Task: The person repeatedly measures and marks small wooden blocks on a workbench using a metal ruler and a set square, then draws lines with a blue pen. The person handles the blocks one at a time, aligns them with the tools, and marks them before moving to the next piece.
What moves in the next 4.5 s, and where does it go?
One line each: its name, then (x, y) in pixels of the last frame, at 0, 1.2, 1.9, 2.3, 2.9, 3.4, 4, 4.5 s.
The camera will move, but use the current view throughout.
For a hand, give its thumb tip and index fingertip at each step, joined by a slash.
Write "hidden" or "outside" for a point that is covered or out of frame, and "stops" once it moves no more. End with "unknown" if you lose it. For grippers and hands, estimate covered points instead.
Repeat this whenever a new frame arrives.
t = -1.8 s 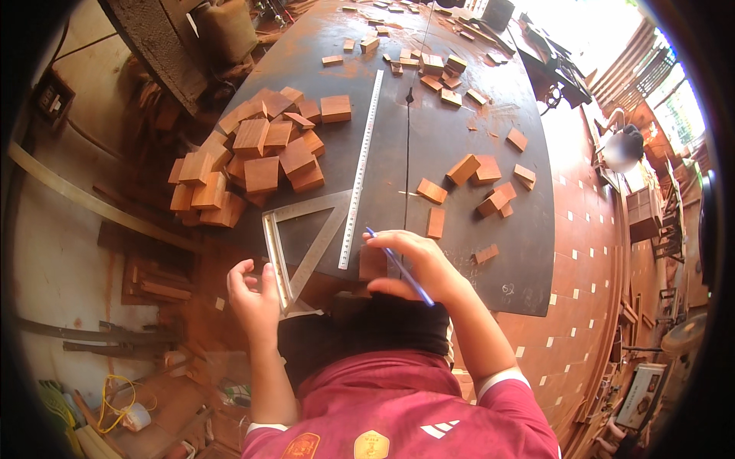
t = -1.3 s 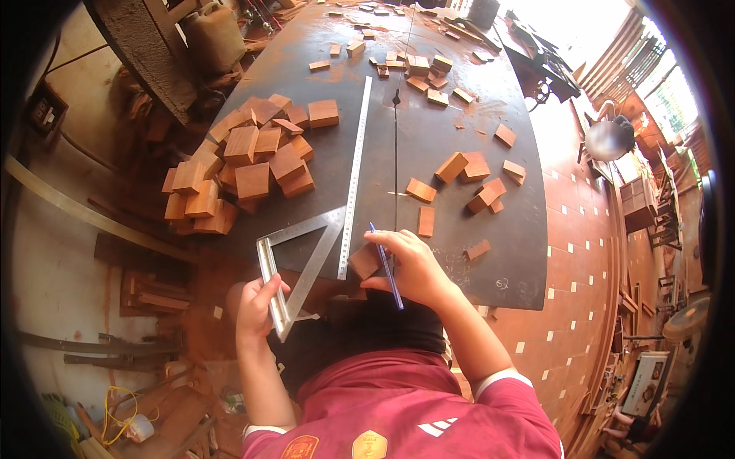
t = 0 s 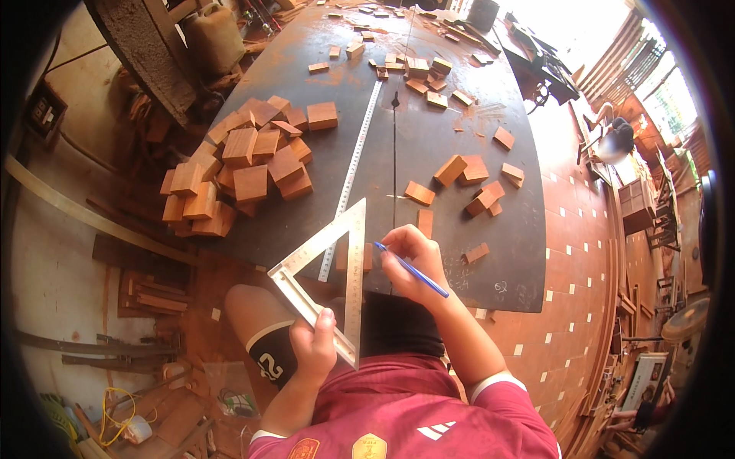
metal set square: (326, 273) (327, 270) (294, 223) stops
blue pen: (411, 270) (406, 297) (459, 309) stops
small wooden block: (359, 258) (359, 258) (359, 258) (358, 257) (326, 235) (271, 212) (210, 131) (268, 84)
left hand: (324, 311)/(331, 319) (327, 311)/(332, 319) (270, 248)/(253, 252) (373, 278)/(334, 230) (304, 225)/(312, 207) (247, 210)/(249, 196) (230, 129)/(196, 108) (280, 97)/(268, 59)
right hand: (383, 252)/(386, 243) (378, 294)/(390, 293) (454, 286)/(461, 284) (450, 287)/(456, 286) (456, 288)/(461, 286) (462, 285)/(465, 286) (459, 286)/(463, 286) (456, 287)/(459, 287)

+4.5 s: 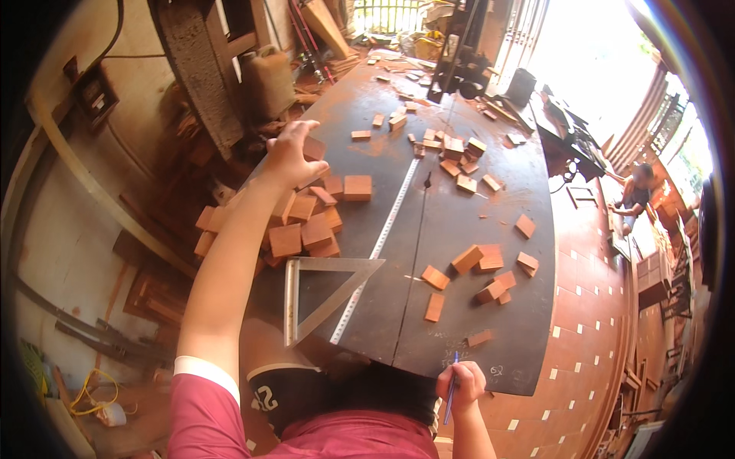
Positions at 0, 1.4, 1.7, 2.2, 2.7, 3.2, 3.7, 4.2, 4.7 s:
long metal ruler: (378, 248) (378, 248) (378, 248) (378, 248) (378, 248) (378, 248) (376, 251) (389, 255) (400, 271)
blue pen: (451, 388) (447, 386) (448, 385) (504, 323) (494, 263) (417, 343) (417, 353) (413, 355) (418, 358)
small wooden block: (312, 150) (337, 172) stops
small wooden block: (490, 257) (490, 257) (490, 257) (490, 257) (491, 253) (394, 334) (394, 341) (393, 341) (400, 349)
left hand: (322, 163)/(316, 124) (269, 379)/(250, 363) (271, 351)/(242, 342) (275, 346)/(243, 332) (272, 353)/(241, 346) (305, 362)/(301, 357) (336, 333)/(322, 331) (359, 346)/(351, 348) (365, 373)/(362, 374)
right hand: (453, 365)/(456, 366) (445, 365)/(453, 364) (445, 363)/(454, 365) (490, 305)/(510, 299) (482, 262)/(507, 254) (402, 355)/(408, 322) (398, 361)/(411, 331) (397, 362)/(408, 332) (408, 370)/(414, 338)

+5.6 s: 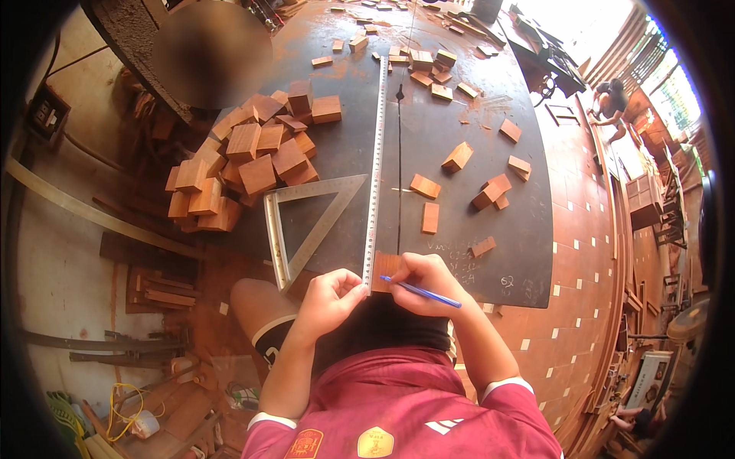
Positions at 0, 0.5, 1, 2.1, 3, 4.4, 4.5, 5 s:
blue pen: (420, 291) (416, 289) (417, 286) (415, 287) (416, 279) stops
left hand: (365, 287)/(363, 287) (366, 285)/(363, 284) (367, 285)/(365, 284) (368, 284)/(365, 285) (369, 283)/(366, 285) (369, 283)/(366, 284) (367, 281)/(363, 281) (273, 257)/(258, 253)
right hand: (397, 290)/(401, 282) (390, 285)/(403, 280) (389, 283)/(402, 279) (388, 283)/(403, 280) (385, 272)/(404, 272) (384, 270)/(403, 272) (384, 269)/(402, 271) (395, 296)/(399, 254)

